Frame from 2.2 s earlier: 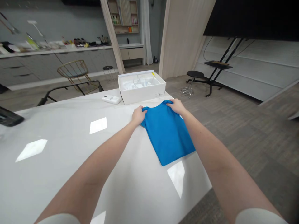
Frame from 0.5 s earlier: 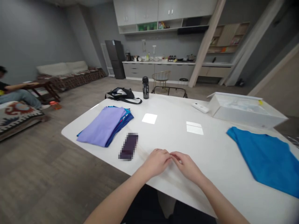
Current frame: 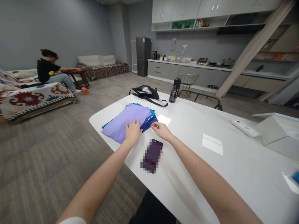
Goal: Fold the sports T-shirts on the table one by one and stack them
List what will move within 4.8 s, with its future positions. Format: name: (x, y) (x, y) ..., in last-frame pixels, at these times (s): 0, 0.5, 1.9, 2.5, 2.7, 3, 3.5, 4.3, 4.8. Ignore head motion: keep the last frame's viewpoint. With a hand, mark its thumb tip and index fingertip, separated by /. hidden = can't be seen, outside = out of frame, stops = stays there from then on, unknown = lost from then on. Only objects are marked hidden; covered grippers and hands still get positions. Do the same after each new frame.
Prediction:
purple printed T-shirt: (125, 122) (124, 120) (184, 99) (296, 167) (288, 186) (267, 190) outside outside hidden
left hand: (141, 128)/(140, 122) (135, 118)/(135, 118) (137, 96)/(140, 92) (227, 112)/(212, 110) (275, 132)/(247, 130) outside/(292, 156) (290, 196)/(262, 152) (260, 105)/(260, 112) unknown
right hand: (153, 127)/(151, 127) (142, 117)/(139, 112) (249, 60)/(239, 61) outside outside (260, 190)/(262, 171) outside outside unknown

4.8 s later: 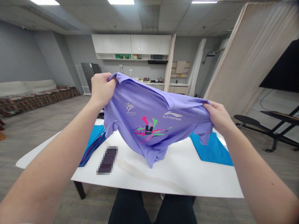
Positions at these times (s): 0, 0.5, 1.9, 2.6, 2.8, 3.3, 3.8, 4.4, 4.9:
purple printed T-shirt: (150, 128) hidden (154, 143) (152, 140) stops
left hand: (117, 77)/(113, 87) (109, 38)/(103, 48) (144, 120)/(144, 118) (148, 123)/(146, 121) (147, 122)/(146, 120) (135, 124)/(134, 123) (140, 123)/(139, 120) (148, 120)/(147, 118) (146, 127)/(145, 124)
right hand: (202, 104)/(201, 107) (245, 76)/(248, 87) (171, 122)/(172, 120) (157, 124)/(158, 121) (157, 123)/(158, 120) (173, 125)/(175, 127) (167, 123)/(169, 121) (157, 121)/(159, 118) (169, 124)/(171, 124)

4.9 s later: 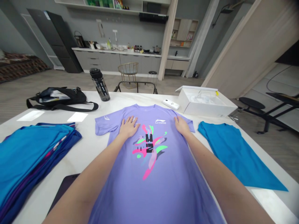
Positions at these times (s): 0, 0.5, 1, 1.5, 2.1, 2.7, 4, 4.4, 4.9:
left hand: (139, 124)/(137, 118) (138, 125)/(137, 118) (138, 125)/(137, 119) (117, 119)/(114, 116) (113, 117)/(111, 113) (133, 141)/(131, 132) outside outside outside
right hand: (175, 118)/(176, 117) (177, 117)/(181, 117) (180, 118)/(184, 117) (159, 121)/(162, 116) (156, 121)/(159, 116) (151, 140)/(153, 132) outside outside outside

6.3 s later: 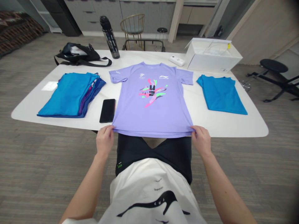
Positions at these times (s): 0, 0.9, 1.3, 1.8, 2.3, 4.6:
purple printed T-shirt: (152, 100) (152, 101) (151, 102) (151, 102) (151, 102) (145, 104)
left hand: (112, 130)/(116, 127) (111, 136)/(117, 131) (142, 118)/(141, 109) (158, 104)/(158, 96) (180, 99)/(180, 95) (160, 129)/(162, 127)
right hand: (194, 131)/(190, 128) (194, 136)/(192, 133) (173, 124)/(174, 115) (181, 94)/(181, 91) (191, 73)/(194, 72) (149, 62)/(151, 58)

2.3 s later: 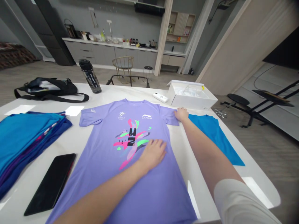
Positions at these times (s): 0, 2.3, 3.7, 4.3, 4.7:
purple printed T-shirt: (130, 149) (122, 154) stops
left hand: (165, 152)/(165, 144) (137, 215)/(142, 206) outside/(145, 219) outside outside
right hand: (175, 111)/(178, 110) (129, 102)/(132, 97) (141, 129)/(138, 123) (141, 128)/(137, 124) (142, 126)/(140, 123)

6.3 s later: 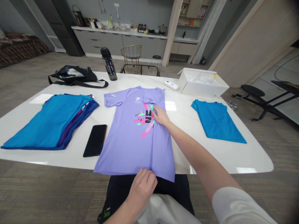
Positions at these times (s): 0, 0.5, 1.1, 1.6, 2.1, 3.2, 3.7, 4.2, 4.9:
purple printed T-shirt: (139, 128) (139, 130) (139, 130) (139, 130) (135, 132) (136, 129) (135, 129) (141, 127) (145, 127)
left hand: (153, 175)/(154, 182) (159, 178)/(162, 169) (168, 179)/(171, 163) (134, 155)/(138, 146) (113, 120)/(117, 118) (119, 110)/(118, 111) (121, 111)/(121, 111) (126, 105)/(128, 106) (135, 115)/(138, 114)
right hand: (152, 112)/(152, 108) (153, 115)/(153, 111) (153, 129)/(155, 119) (146, 128)/(146, 120) (102, 101)/(107, 99) (124, 87)/(123, 88) unknown

